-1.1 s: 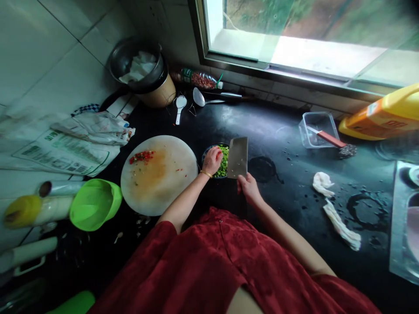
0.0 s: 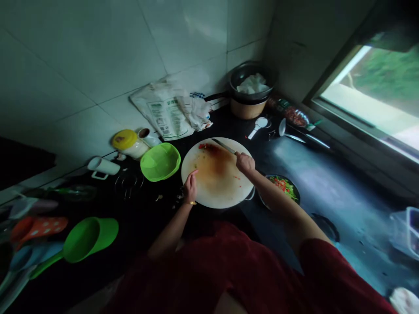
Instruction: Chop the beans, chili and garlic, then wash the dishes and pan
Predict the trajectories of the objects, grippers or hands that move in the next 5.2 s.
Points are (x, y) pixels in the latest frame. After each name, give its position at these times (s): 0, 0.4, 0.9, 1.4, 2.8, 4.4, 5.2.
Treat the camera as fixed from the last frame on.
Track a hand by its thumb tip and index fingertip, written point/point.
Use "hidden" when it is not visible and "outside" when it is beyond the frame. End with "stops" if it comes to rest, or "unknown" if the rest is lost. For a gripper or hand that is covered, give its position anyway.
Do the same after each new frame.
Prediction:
steel cleaver with black handle: (227, 147) (210, 159) (238, 153) (217, 184) hidden (191, 207) (143, 237)
pile of red chili scraps: (207, 147) (200, 163) (207, 179) (204, 184) (210, 185) hidden hidden
left hand: (194, 174)/(198, 170) (180, 172)/(185, 166) (187, 171)/(192, 165) unknown
right hand: (239, 157)/(236, 154) (223, 161)/(218, 159) (247, 166)/(245, 162) (231, 196)/(228, 191) unknown

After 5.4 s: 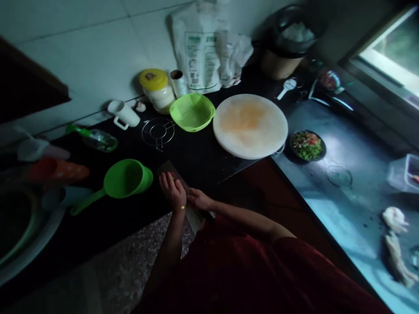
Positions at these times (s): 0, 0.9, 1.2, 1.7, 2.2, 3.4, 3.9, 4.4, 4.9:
right hand: (187, 198)/(186, 197) outside unknown

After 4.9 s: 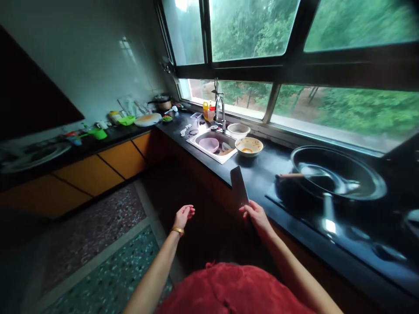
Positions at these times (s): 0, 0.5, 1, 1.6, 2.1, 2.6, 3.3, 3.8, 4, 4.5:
steel cleaver with black handle: (240, 192) (214, 142) (214, 139) (214, 139) (214, 139) (210, 140) (213, 141) (216, 142) (215, 143) (217, 139)
left hand: (193, 207)/(193, 208) (177, 151)/(179, 150) (212, 130)/(216, 128) (220, 130)/(217, 129) (215, 135)/(219, 137) (218, 137)/(221, 136) (208, 139)/(213, 138) unknown
right hand: (244, 205)/(244, 207) (216, 147)/(215, 148) (214, 143)/(211, 144) (212, 142)/(211, 142) (213, 141)/(213, 141) (211, 141)/(210, 141) (212, 143)/(215, 142) (215, 146)/(220, 141) (214, 146)/(219, 141) (217, 145)/(223, 139)

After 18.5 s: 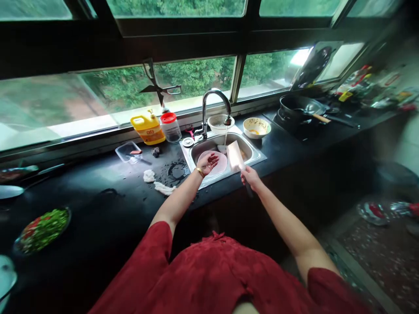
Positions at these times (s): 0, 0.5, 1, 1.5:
steel cleaver with black handle: (237, 160) (234, 144) (233, 143) (231, 137)
left hand: (212, 154)/(214, 153) (229, 128)/(232, 129) (225, 142)/(222, 139) (233, 140)/(228, 134)
right hand: (240, 171)/(240, 170) (236, 148)/(236, 149) (237, 146)/(238, 148) (237, 143)/(238, 144)

